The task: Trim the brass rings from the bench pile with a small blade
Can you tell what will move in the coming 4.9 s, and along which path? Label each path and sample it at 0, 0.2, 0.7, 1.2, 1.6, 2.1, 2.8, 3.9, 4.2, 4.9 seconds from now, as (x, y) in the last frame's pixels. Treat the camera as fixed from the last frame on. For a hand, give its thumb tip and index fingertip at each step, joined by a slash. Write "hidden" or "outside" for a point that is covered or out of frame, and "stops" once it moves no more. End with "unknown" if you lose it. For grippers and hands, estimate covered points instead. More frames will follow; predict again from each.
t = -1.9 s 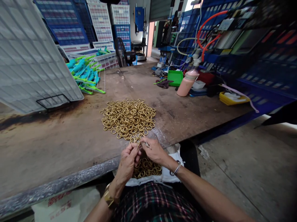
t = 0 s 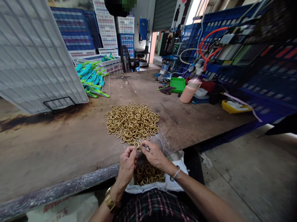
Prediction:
small trimming blade: (147, 148) (147, 147) (147, 148) (143, 154) (146, 149) (147, 143) (150, 150) (144, 155) (144, 153) (142, 138)
brass ring: (139, 149) (139, 150) (140, 151) (140, 153) (144, 157) (136, 168) hidden hidden hidden hidden
brass ring: hidden hidden hidden hidden hidden hidden (142, 151) (141, 153) (142, 154) (132, 165)
left hand: (137, 148)/(137, 152) (137, 150)/(138, 153) (139, 152)/(140, 156) (140, 152)/(140, 158) (144, 158)/(144, 165) (139, 155)/(139, 152) (142, 152)/(143, 154) (142, 153)/(142, 159) (145, 155)/(143, 162) (135, 152)/(135, 155)
right hand: (141, 147)/(140, 149) (141, 146)/(142, 153) (141, 148)/(141, 153) (146, 157)/(142, 156) (150, 153)/(146, 150) (146, 145)/(146, 141) (144, 149)/(145, 152) (148, 158)/(142, 156) (149, 154)/(145, 150) (145, 141)/(144, 137)

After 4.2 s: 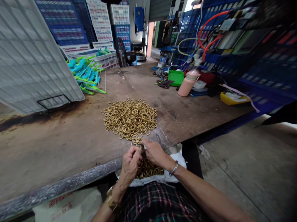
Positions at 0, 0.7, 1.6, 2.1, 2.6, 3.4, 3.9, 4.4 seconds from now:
small trimming blade: (143, 147) (141, 133) (145, 140) (144, 142) (143, 149) (150, 132) (152, 132) (148, 138)
brass ring: (140, 149) (131, 160) hidden hidden hidden hidden hidden hidden
brass ring: hidden hidden (137, 145) (138, 145) (140, 147) (137, 158) (135, 157) hidden
left hand: (143, 150)/(141, 156) (133, 148)/(133, 150) (136, 148)/(138, 151) (139, 147)/(140, 150) (140, 146)/(140, 152) (139, 146)/(139, 152) (137, 145)/(137, 150) (141, 147)/(143, 149)
right hand: (147, 148)/(143, 145) (143, 136)/(142, 132) (139, 141)/(138, 142) (138, 143)/(140, 147) (145, 151)/(142, 151) (149, 132)/(151, 130) (150, 134)/(149, 132) (141, 140)/(142, 144)

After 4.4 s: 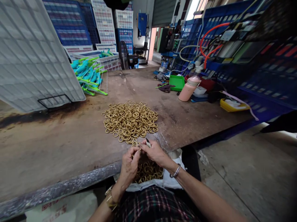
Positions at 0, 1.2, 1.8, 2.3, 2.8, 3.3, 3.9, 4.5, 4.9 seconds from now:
small trimming blade: (148, 142) (142, 153) (144, 145) (147, 143) (147, 143) (145, 146) (141, 152) (141, 155) (141, 156)
brass ring: (140, 149) (139, 151) (128, 163) hidden hidden hidden hidden hidden hidden
left hand: (141, 151)/(143, 153) (139, 150)/(138, 157) (130, 151)/(130, 153) (134, 151)/(134, 152) (140, 150)/(140, 152) (139, 150)/(139, 155) (138, 151)/(137, 156) (137, 153)/(136, 160) (137, 156)/(135, 162)
right hand: (141, 144)/(142, 149) (145, 153)/(141, 150) (141, 147)/(141, 143) (145, 146)/(142, 145) (140, 145)/(142, 149) (139, 147)/(141, 152) (144, 155)/(139, 155) stops

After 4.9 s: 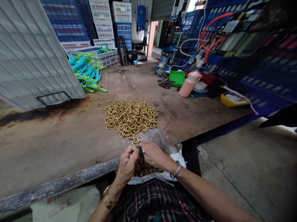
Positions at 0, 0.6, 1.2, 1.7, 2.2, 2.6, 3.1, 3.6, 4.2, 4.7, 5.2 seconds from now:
small trimming blade: (142, 150) (146, 144) (148, 145) (150, 146) (155, 146) (146, 139) (143, 141) (145, 141) (150, 147) stops
brass ring: (138, 149) (129, 158) hidden hidden hidden hidden hidden hidden hidden hidden hidden
brass ring: hidden (138, 145) (138, 146) (139, 148) (146, 164) hidden hidden hidden hidden hidden hidden
left hand: (138, 150)/(137, 157) (132, 142)/(132, 146) (135, 145)/(136, 148) (136, 146)/(137, 149) (145, 160)/(144, 165) (145, 160)/(145, 160) (145, 162)/(146, 162) (148, 169)/(150, 167) (140, 149)/(141, 148) (145, 153)/(146, 154) (145, 152)/(145, 156)
right hand: (144, 152)/(140, 150) (138, 143)/(139, 149) (139, 145)/(143, 153) (141, 146)/(144, 155) (148, 144)/(146, 147) (144, 140)/(141, 138) (145, 142)/(141, 136) (147, 143)/(142, 137) (143, 147)/(144, 151) (147, 146)/(147, 151) (147, 146)/(145, 150)

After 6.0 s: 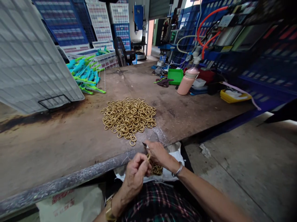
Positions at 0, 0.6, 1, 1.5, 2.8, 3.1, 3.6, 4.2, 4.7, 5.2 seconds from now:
small trimming blade: (146, 146) (136, 136) (139, 143) (142, 140) (142, 139) (138, 147) (138, 140) (134, 144) (140, 141) (140, 139)
brass ring: (148, 157) (128, 158) hidden hidden hidden hidden hidden hidden hidden hidden
brass ring: hidden hidden (134, 144) (135, 144) (136, 148) (134, 147) (119, 157) (117, 154) hidden hidden
left hand: (148, 159)/(147, 164) (129, 150)/(130, 151) (132, 143)/(134, 146) (135, 146)/(137, 147) (135, 148)/(136, 153) (132, 147)/(134, 152) (120, 146)/(122, 150) (118, 145)/(118, 148) (127, 144)/(127, 139) (132, 144)/(133, 146)
right hand: (148, 148)/(144, 147) (137, 137)/(136, 136) (140, 143)/(136, 142) (136, 140)/(138, 148) (145, 142)/(142, 141) (141, 148)/(137, 147) (139, 141)/(136, 139) (139, 146)/(134, 142) (136, 141)/(136, 144) (134, 141)/(136, 145)

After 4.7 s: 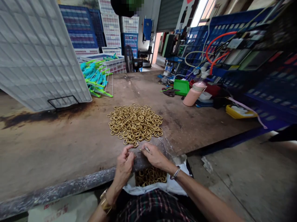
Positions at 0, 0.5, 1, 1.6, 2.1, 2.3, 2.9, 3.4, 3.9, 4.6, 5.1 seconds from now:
small trimming blade: (147, 150) (147, 148) (147, 149) (147, 147) (143, 155) (143, 153) (137, 144) (139, 143) (137, 144) (142, 148) (147, 148)
brass ring: hidden (140, 152) (141, 153) (140, 153) (139, 155) (140, 155) (126, 164) (123, 162) (121, 162) hidden hidden
brass ring: hidden hidden hidden hidden hidden hidden hidden (131, 156) (131, 156) (137, 150) (141, 153)
left hand: (135, 152)/(134, 147) (140, 153)/(141, 156) (141, 153)/(141, 158) (139, 154)/(139, 159) (139, 154)/(138, 159) (140, 157)/(139, 163) (130, 152)/(131, 149) (125, 148)/(125, 154) (123, 148)/(123, 153) (136, 148)/(136, 154) (140, 151)/(141, 154)
right hand: (143, 150)/(142, 153) (141, 150)/(143, 154) (142, 150)/(143, 154) (142, 148)/(140, 152) (146, 157)/(142, 157) (147, 156)/(143, 155) (136, 146)/(136, 143) (140, 145)/(136, 141) (135, 146)/(135, 142) (138, 148)/(136, 148) (141, 147)/(143, 152)

